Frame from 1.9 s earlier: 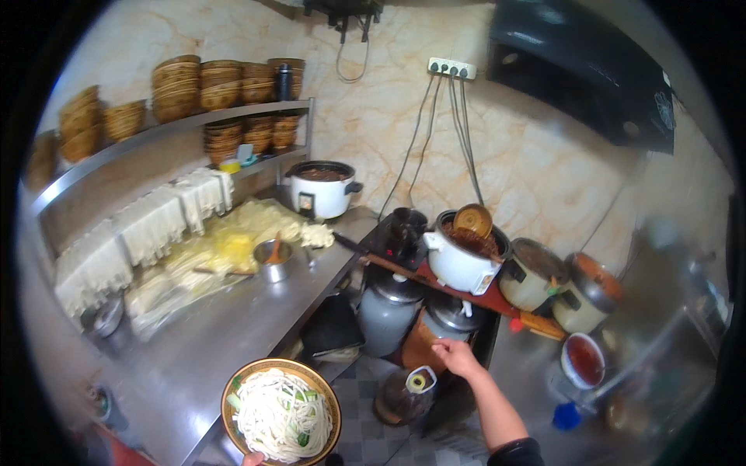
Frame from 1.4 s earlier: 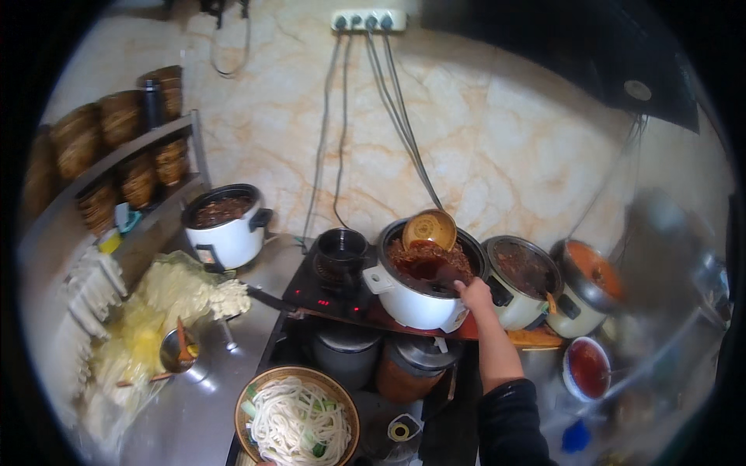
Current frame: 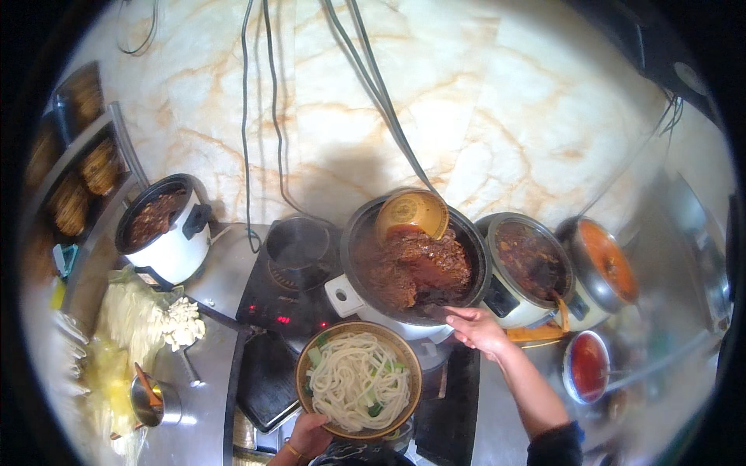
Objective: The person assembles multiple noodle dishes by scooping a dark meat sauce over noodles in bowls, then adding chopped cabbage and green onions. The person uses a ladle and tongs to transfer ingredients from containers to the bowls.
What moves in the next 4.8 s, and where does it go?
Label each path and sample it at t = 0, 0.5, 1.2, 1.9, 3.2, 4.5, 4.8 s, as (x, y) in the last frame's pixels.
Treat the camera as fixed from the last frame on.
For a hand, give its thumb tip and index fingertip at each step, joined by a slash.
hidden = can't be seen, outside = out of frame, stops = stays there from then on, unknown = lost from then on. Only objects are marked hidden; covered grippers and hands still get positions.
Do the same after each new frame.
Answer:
yellow-rimmed noodle bowl: (358, 380) (363, 370) (400, 349) (380, 340) (344, 352) (598, 433) (623, 430)
wooden-handled meat sauce ladle: (422, 305) (430, 309) (439, 324) (450, 294) (416, 289) hidden hidden
left hand: (325, 419)/(337, 391) (329, 407)/(342, 380) (360, 378)/(377, 358) (338, 379)/(354, 353) (306, 389)/(322, 364) (584, 456)/(585, 434) (615, 446)/(613, 431)
right hand: (446, 320)/(441, 312) (456, 318)/(450, 313) (482, 378)/(483, 353) (472, 329)/(478, 306) (447, 320)/(448, 308) outside (639, 440)/(643, 434)

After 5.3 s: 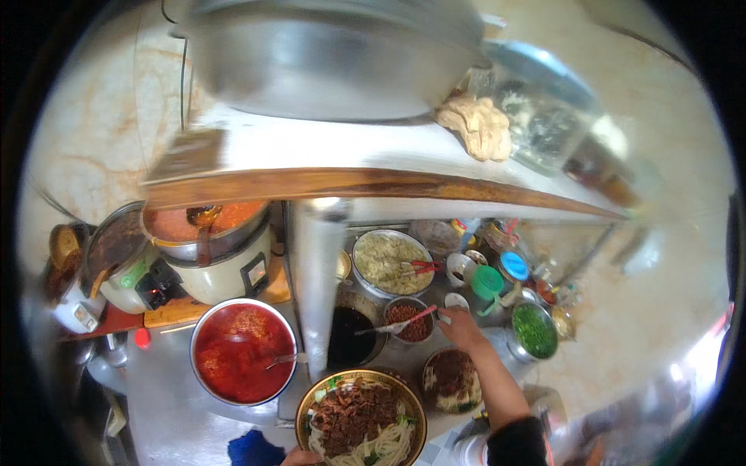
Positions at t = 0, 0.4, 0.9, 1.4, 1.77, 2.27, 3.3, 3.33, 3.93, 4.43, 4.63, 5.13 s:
yellow-rimmed noodle bowl: (360, 422) (415, 367) (447, 349) (452, 319) (448, 314) (444, 324) (416, 362) (418, 362) (456, 384) (470, 394) (477, 388) (456, 414)
red-handled metal tongs: (414, 267) (414, 278) (415, 289) (409, 291) (417, 273) (402, 267) hidden hidden (407, 279) stops
small metal spoon: hidden hidden (346, 282) (346, 282) (346, 282) (346, 282) (347, 290) (353, 293) (324, 284) stops
pink-handled spoon: (410, 320) (410, 320) (410, 320) (410, 320) (410, 320) (410, 320) (410, 320) (410, 320) (416, 328) (425, 335) (438, 330) (441, 343)
left hand: (310, 454)/(325, 437) (381, 438)/(381, 430) (400, 419)/(387, 396) (392, 379)/(385, 368) (386, 354)/(369, 338) (379, 359)/(371, 343) (380, 390)/(352, 375) (380, 389)/(353, 374) (398, 423)/(379, 401) (412, 438)/(393, 418) (414, 427)/(396, 411) (407, 454)/(386, 432)
right hand: (441, 324)/(441, 310) (413, 284)/(412, 265) (420, 292)/(419, 277) (417, 294)/(411, 282) (436, 278)/(428, 265) (425, 275)/(418, 261) (369, 286)/(363, 286) (374, 287)/(368, 286) (431, 328)/(427, 327) (435, 332)/(429, 331) (453, 326)/(447, 324) (387, 327)/(384, 331)

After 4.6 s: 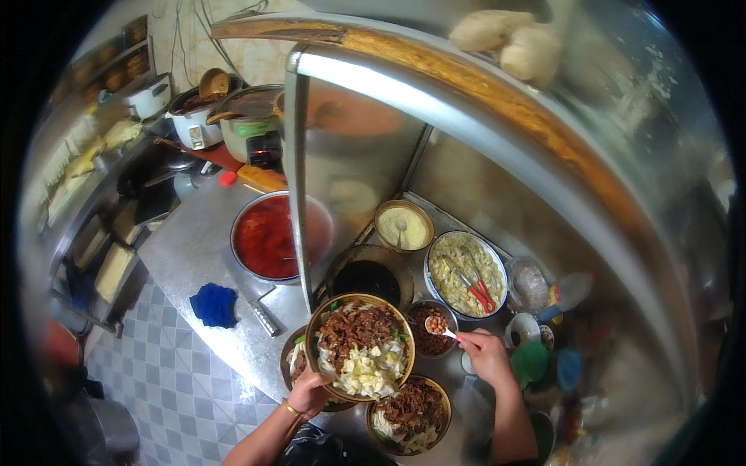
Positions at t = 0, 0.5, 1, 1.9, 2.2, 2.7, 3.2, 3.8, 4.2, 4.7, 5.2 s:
yellow-rimmed noodle bowl: (359, 347) (316, 346) (265, 340) (258, 390) (239, 399) (230, 407) outside hidden hidden hidden hidden
pink-handled spoon: (446, 332) (438, 347) (438, 347) (438, 347) (438, 347) (438, 347) hidden hidden hidden hidden hidden
long metal sauce ladle: (397, 308) (391, 300) (387, 289) (375, 338) (382, 331) (389, 313) hidden hidden hidden hidden hidden
left hand: (330, 377)/(337, 354) (297, 387)/(310, 360) (276, 381)/(292, 358) (291, 391)/(303, 364) (283, 400)/(295, 371) (273, 416)/(285, 393) (257, 454)/(269, 446) unknown
right hand: (461, 340)/(458, 334) (408, 291)/(405, 295) (418, 291)/(413, 293) (443, 409)/(439, 404) (464, 369)/(447, 357) (402, 322)/(406, 311) outside unknown

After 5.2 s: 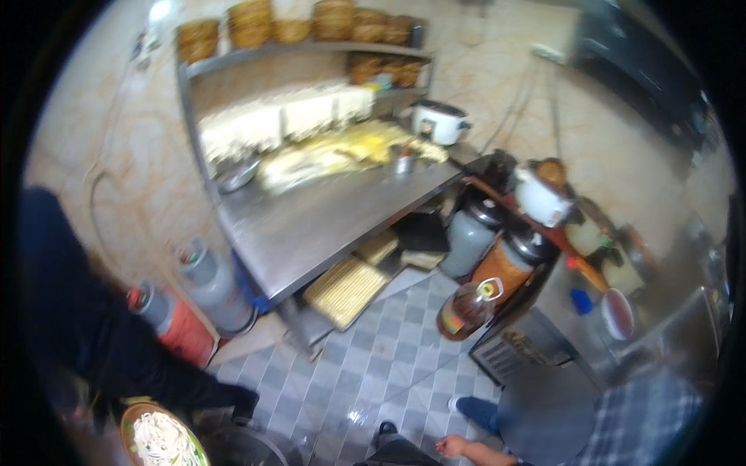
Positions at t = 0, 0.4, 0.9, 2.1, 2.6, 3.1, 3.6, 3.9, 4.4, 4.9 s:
brown noodle bowl: (163, 439) (379, 239) (483, 161) (526, 169) (529, 171) (534, 168) (543, 167) (544, 170) (540, 166) (523, 165)
left hand: outside (354, 283)/(349, 266) (465, 168)/(466, 169) (509, 169)/(511, 177) (513, 172)/(514, 178) (519, 170)/(520, 176) (528, 169)/(531, 175) (528, 173)/(531, 178) (523, 168)/(526, 174) (507, 165)/(508, 172)
right hand: (435, 451)/(433, 451) (485, 267)/(481, 268) (560, 189)/(569, 191) (557, 183)/(554, 186) (560, 183)/(559, 185) (560, 182)/(558, 184) (563, 175)/(564, 176) (568, 181)/(570, 178) (569, 183)/(572, 185) (555, 180)/(553, 183)

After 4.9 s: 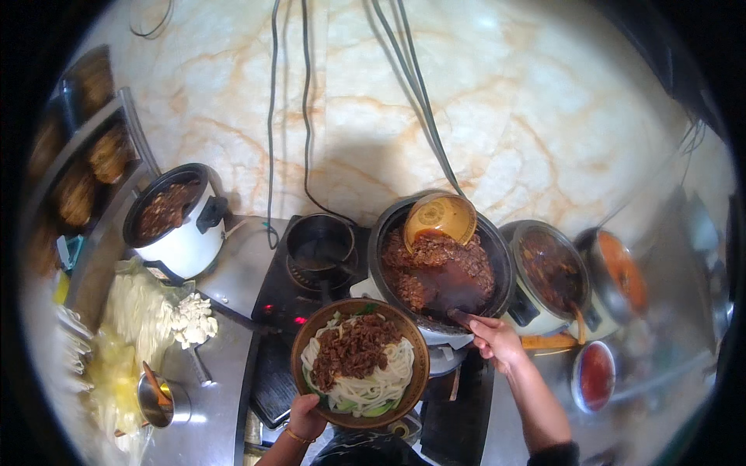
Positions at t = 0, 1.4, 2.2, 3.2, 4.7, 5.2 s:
brown noodle bowl: (359, 362) (393, 328) (599, 440) (645, 408) (654, 377) (651, 381)
wooden-handled meat sauce ladle: (443, 311) (493, 279) hidden hidden hidden hidden
red-handled metal tongs: hidden hidden hidden (645, 336) (662, 368) (650, 350)
left hand: (314, 397)/(328, 370) (331, 354)/(354, 336) (594, 453)/(588, 439) (641, 423)/(635, 415) (651, 392)/(647, 384) (648, 398)/(644, 390)
right hand: (470, 323)/(464, 317) (497, 317)/(504, 302) outside (651, 350)/(651, 344) (671, 373)/(671, 365) (658, 357)/(656, 351)

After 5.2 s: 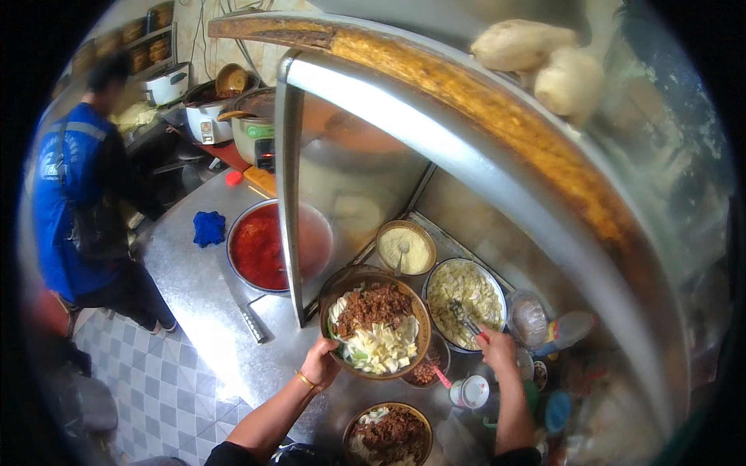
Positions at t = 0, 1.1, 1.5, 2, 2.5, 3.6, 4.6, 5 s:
brown noodle bowl: (375, 326) (339, 348) (345, 329) (345, 336) (322, 393) (286, 390) (303, 386) (303, 386)
pink-handled spoon: (441, 375) (441, 375) (441, 375) (441, 375) (421, 366) stops
long metal sauce ladle: (384, 334) (384, 334) (384, 334) (384, 334) (384, 334) (382, 316) (352, 389) (369, 370)
left hand: (333, 343)/(348, 328) (297, 376)/(310, 346) (309, 351)/(317, 325) (305, 359)/(319, 336) (275, 412)/(295, 391) (251, 407)/(263, 383) (212, 377)/(229, 380) (192, 418)/(183, 406)
right hand: (476, 339)/(479, 327) (418, 261)/(417, 258) (422, 275)/(418, 272) (435, 332)/(438, 338) (425, 373)/(418, 368) (389, 314)/(385, 317) (369, 443)/(367, 434) (411, 421)/(401, 410)

